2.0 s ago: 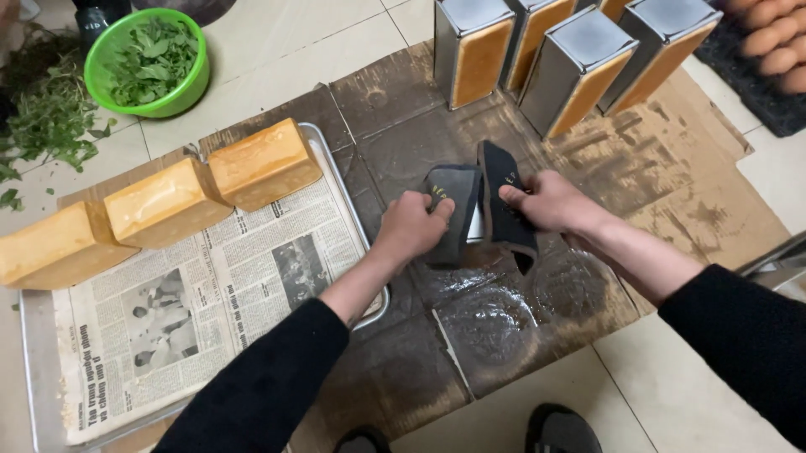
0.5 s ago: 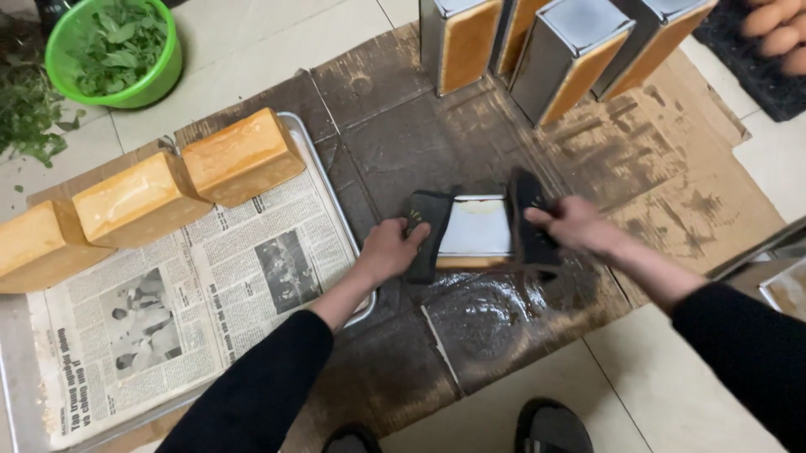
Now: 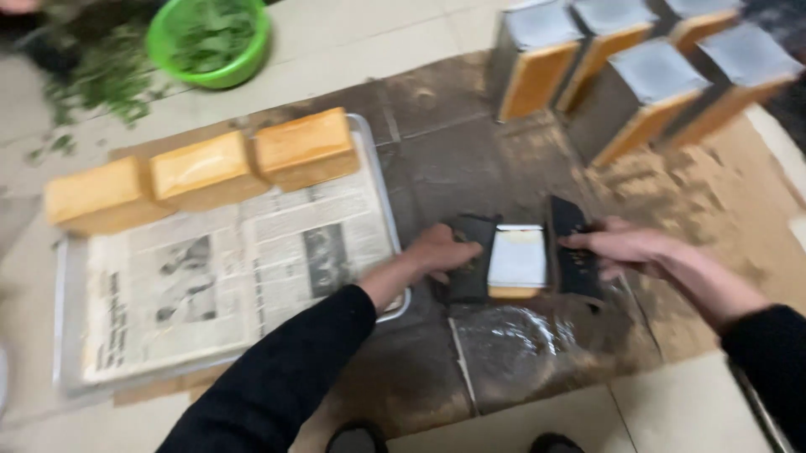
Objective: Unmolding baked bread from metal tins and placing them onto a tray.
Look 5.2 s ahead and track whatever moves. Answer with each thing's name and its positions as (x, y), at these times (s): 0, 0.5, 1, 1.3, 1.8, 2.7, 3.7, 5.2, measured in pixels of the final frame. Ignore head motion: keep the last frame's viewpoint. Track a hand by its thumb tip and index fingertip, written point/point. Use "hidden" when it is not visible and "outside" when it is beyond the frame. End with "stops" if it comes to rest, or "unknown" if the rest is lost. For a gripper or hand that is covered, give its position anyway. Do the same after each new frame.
grey pot holder with yellow print: (469, 258) (258, 270) (147, 260) (106, 263) (72, 216) (502, 241) (682, 205) (524, 261)
black pot holder: (573, 252) (355, 215) (220, 243) (191, 238) (266, 118) (654, 313) outside hidden
metal loaf tin: (516, 259) (286, 254) (154, 224) (118, 227) (101, 147) (568, 284) outside outside
golden bread loaf: (514, 292) (357, 278) (277, 267) (232, 262) (163, 210) stops
left hand: (479, 250)/(457, 253) (256, 264)/(257, 265) (160, 272)/(133, 255) (123, 275)/(92, 260) (88, 235)/(55, 209) (496, 227)/(495, 236) (667, 192)/(651, 205) (530, 239)/(516, 249)
right hand: (563, 240)/(580, 244) (340, 216)/(380, 216) (230, 251)/(215, 216) (205, 249)/(179, 217) (283, 162)/(282, 161) (673, 295)/(660, 304) outside unknown

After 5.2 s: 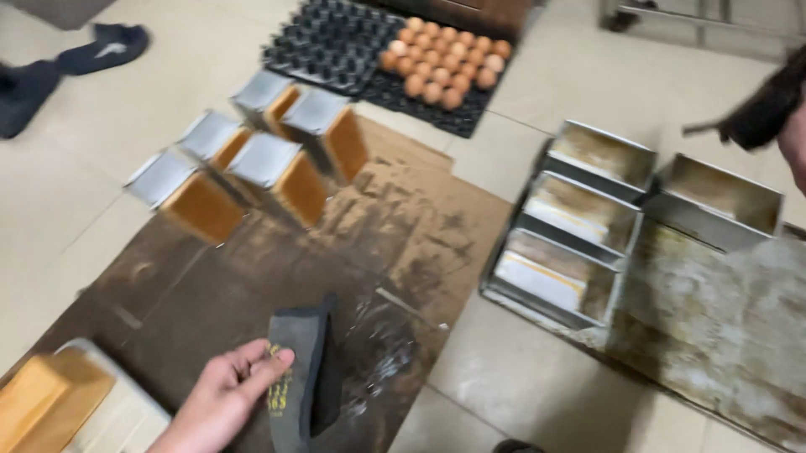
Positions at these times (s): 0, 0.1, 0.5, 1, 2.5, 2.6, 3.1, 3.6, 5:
grey pot holder with yellow print: (300, 375) (273, 372) (232, 272) (339, 123) (310, 303) (314, 305) (300, 237) (306, 249) (313, 273)
black pot holder: hidden (711, 47) (460, 67) (409, 102) (372, 240) (375, 238) (388, 249) (326, 212) (375, 215)
metal loaf tin: (280, 180) (280, 180) (280, 180) (329, 117) (343, 275) (347, 278) (294, 249) (331, 245) (349, 249)
golden bread loaf: (302, 190) (302, 190) (302, 190) (360, 160) (348, 293) (354, 294) (340, 280) (323, 263) (341, 269)
left hand: (284, 360)/(291, 371) (255, 362)/(271, 361) (209, 260)/(231, 272) (336, 135)/(337, 123) (299, 295)/(307, 307) (302, 294)/(310, 304) (299, 246)/(300, 241) (302, 237)/(307, 252) (308, 266)/(308, 272)

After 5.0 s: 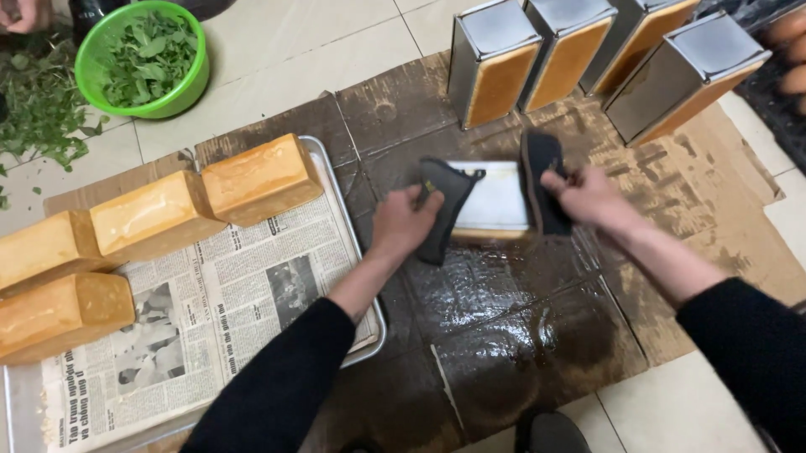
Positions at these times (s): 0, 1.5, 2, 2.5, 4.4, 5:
grey pot holder with yellow print: (442, 205) (214, 276) (142, 284) (437, 219) (639, 195) (588, 248)
black pot holder: (545, 184) (288, 239) (271, 207) (628, 176) outside outside
metal loaf tin: (490, 200) (260, 224) (216, 204) (544, 198) outside outside
golden bread loaf: (489, 234) hidden (129, 217) stops
left hand: (447, 198)/(434, 196) (221, 288)/(200, 274) (164, 295)/(124, 273) (421, 202)/(425, 213) (608, 215)/(645, 178) (559, 260)/(583, 240)
right hand: (542, 179)/(549, 190) (300, 252)/(285, 216) (281, 237)/(258, 193) (666, 146)/(652, 152) outside outside

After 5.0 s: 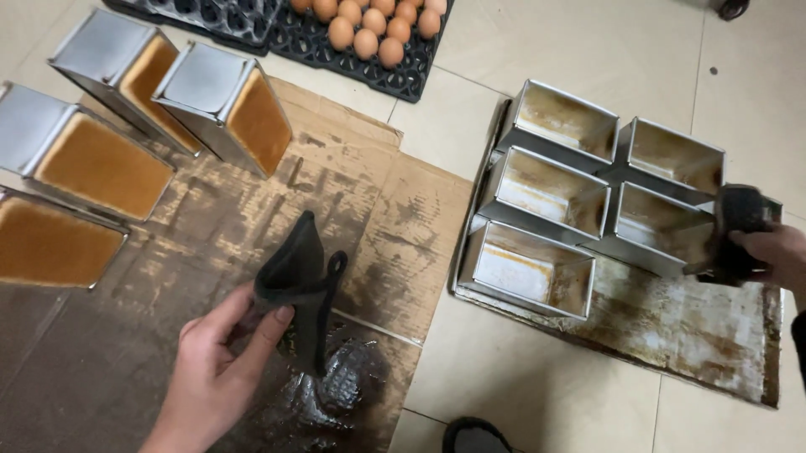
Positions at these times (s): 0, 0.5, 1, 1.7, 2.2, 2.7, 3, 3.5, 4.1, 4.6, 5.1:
grey pot holder with yellow print: (300, 292) (166, 359) (89, 167) (110, 287) (121, 327) (214, 370) (114, 306) (223, 359) (168, 338) (201, 322) (187, 330)
black pot holder: (738, 234) (564, 30) (238, 186) (178, 195) (209, 223) (280, 278) (220, 202) (311, 269) (285, 227) (243, 262) (228, 273)
metal loaf tin: (660, 230) (617, 189) hidden hidden hidden hidden hidden hidden hidden hidden hidden
metal loaf tin: (50, 239) (50, 239) (100, 210) (153, 242) (166, 277) (251, 329) (171, 256) (268, 312) (191, 348) (245, 312) (230, 319)
golden bread loaf: (53, 245) (53, 245) (135, 221) (175, 260) (222, 303) (273, 350) (277, 344) (283, 336) (193, 375) (219, 358) (239, 345)
left hand: (283, 321)/(290, 291) (146, 369)/(150, 377) (92, 194)/(96, 177) (81, 289)/(91, 287) (97, 332)/(110, 322) (199, 372)/(199, 369) (102, 317)/(98, 299) (203, 354)/(211, 356) (133, 341)/(155, 326) (184, 321)/(204, 324) (174, 329)/(190, 334)
right hand: (746, 224)/(745, 225) (561, 7)/(552, 21) (237, 164)/(245, 169) (174, 186)/(193, 180) (200, 232)/(227, 224) (267, 291)/(302, 286) (213, 216)/(231, 204) (295, 270)/(331, 268) (275, 221)/(298, 236) (233, 269)/(266, 275) (213, 284)/(259, 287)

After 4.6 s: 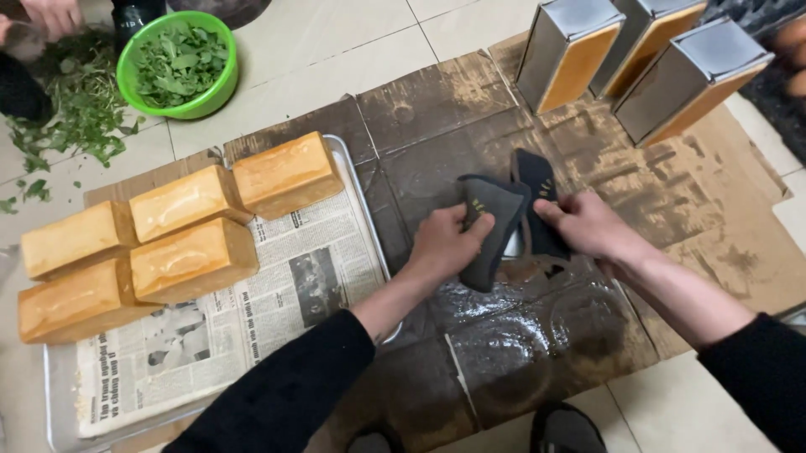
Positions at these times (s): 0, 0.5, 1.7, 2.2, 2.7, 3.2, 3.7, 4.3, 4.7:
grey pot holder with yellow print: (491, 226) (473, 223) (454, 239) (444, 250) (448, 261) (309, 281) (260, 272) (383, 236) (450, 242)
black pot holder: (539, 204) (526, 203) (545, 213) (532, 222) (536, 215) (393, 198) (357, 219) (545, 145) (609, 247)
metal loaf tin: (513, 242) (500, 238) (501, 232) (489, 238) (493, 242) (356, 247) (293, 221) (458, 197) (525, 274)
golden bread loaf: (501, 268) (502, 265) (505, 261) (491, 265) (501, 272) (362, 281) (337, 265) (296, 238) (296, 238)
left hand: (489, 219)/(483, 227) (474, 217)/(465, 225) (462, 231)/(438, 232) (440, 240)/(436, 250) (450, 254)/(438, 267) (313, 287)/(304, 267) (267, 287)/(245, 265) (367, 243)/(364, 225) (442, 234)/(446, 235)
right hand: (533, 204)/(542, 225) (517, 205)/(532, 231) (536, 217)/(543, 231) (539, 205)/(550, 227) (537, 216)/(549, 219) (396, 212)/(421, 204) (358, 242)/(367, 220) (546, 148)/(543, 151) (621, 236)/(619, 254)

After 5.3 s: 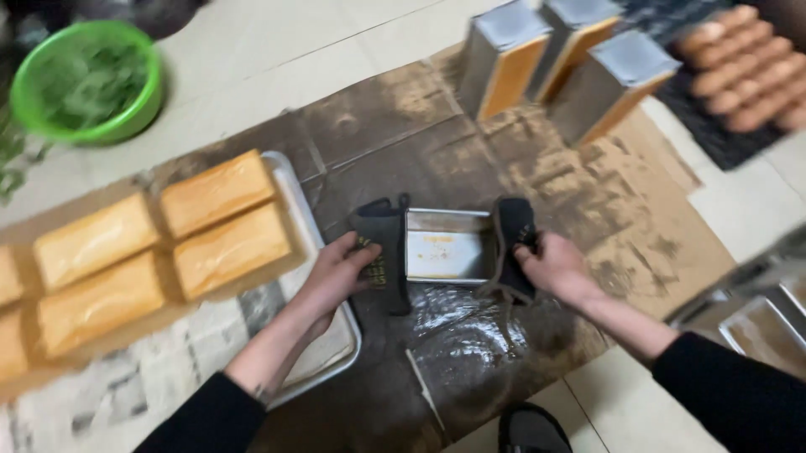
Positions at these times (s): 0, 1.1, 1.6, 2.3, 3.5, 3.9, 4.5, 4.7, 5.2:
grey pot holder with yellow print: (382, 254) (537, 286) (483, 284) (514, 112) (341, 202) (361, 222) (382, 180) (380, 237) (385, 249)
black pot holder: (514, 248) outside outside (782, 117) (539, 95) (495, 158) (476, 154) (468, 217) (464, 222)
metal loaf tin: (450, 247) (799, 437) (741, 420) hidden hidden hidden hidden hidden hidden
metal loaf tin: (611, 86) (611, 86) (611, 86) (611, 86) (611, 86) (467, 165) (442, 157) (430, 216) (420, 226)
golden bread loaf: (625, 109) (625, 109) (625, 109) (625, 109) (625, 109) (477, 188) (447, 186) (441, 208) (428, 252)
left hand: (381, 249)/(369, 239) (524, 283)/(539, 285) (470, 282)/(484, 283) (517, 103)/(519, 92) (334, 203)/(340, 208) (356, 220)/(352, 233) (383, 185)/(368, 181) (385, 233)/(377, 242) (388, 242)/(383, 256)
right hand: (511, 254)/(523, 254) outside outside outside (556, 88)/(557, 76) (498, 161)/(499, 158) (483, 155)/(480, 155) (473, 212)/(483, 221) (462, 216)/(469, 226)

